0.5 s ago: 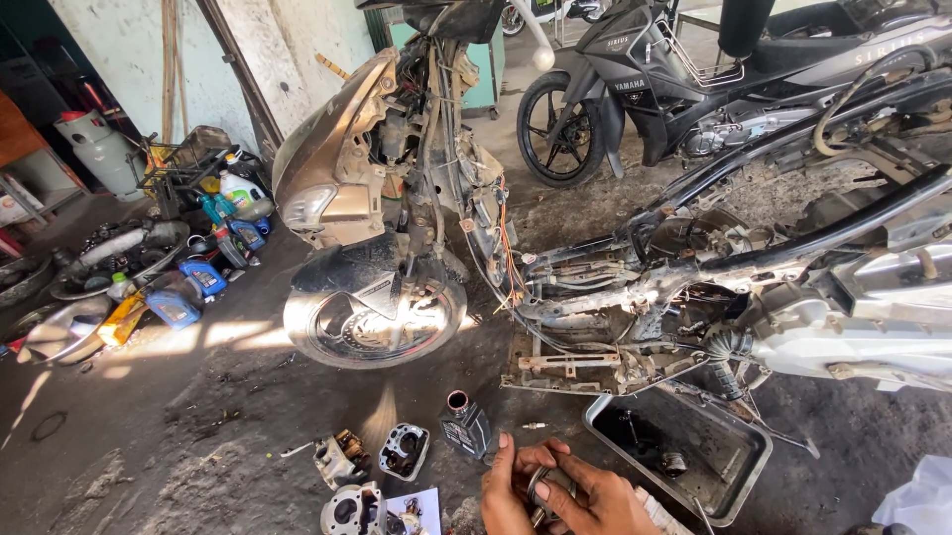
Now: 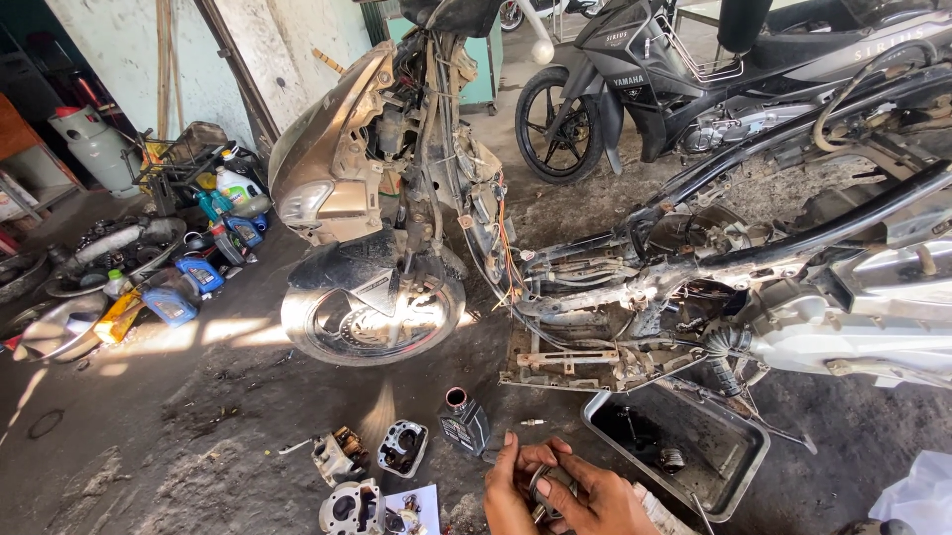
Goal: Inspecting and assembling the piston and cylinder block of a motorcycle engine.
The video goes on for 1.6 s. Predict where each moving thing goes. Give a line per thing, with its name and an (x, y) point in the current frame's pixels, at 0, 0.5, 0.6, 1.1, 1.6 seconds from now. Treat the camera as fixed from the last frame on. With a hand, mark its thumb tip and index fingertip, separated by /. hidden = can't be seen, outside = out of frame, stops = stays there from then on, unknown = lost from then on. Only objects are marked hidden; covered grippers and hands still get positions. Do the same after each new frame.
metal piston with rings: (547, 489) (550, 490) (551, 491) (543, 496) (569, 454)
left hand: (505, 433)/(544, 465) (509, 436)/(545, 465) (511, 436)/(546, 466) (504, 438)/(534, 469) (560, 469)/(563, 414)
right hand: (544, 481)/(554, 449) (548, 484)/(559, 452) (547, 483)/(561, 454) (541, 489)/(549, 462) (576, 426)/(556, 443)

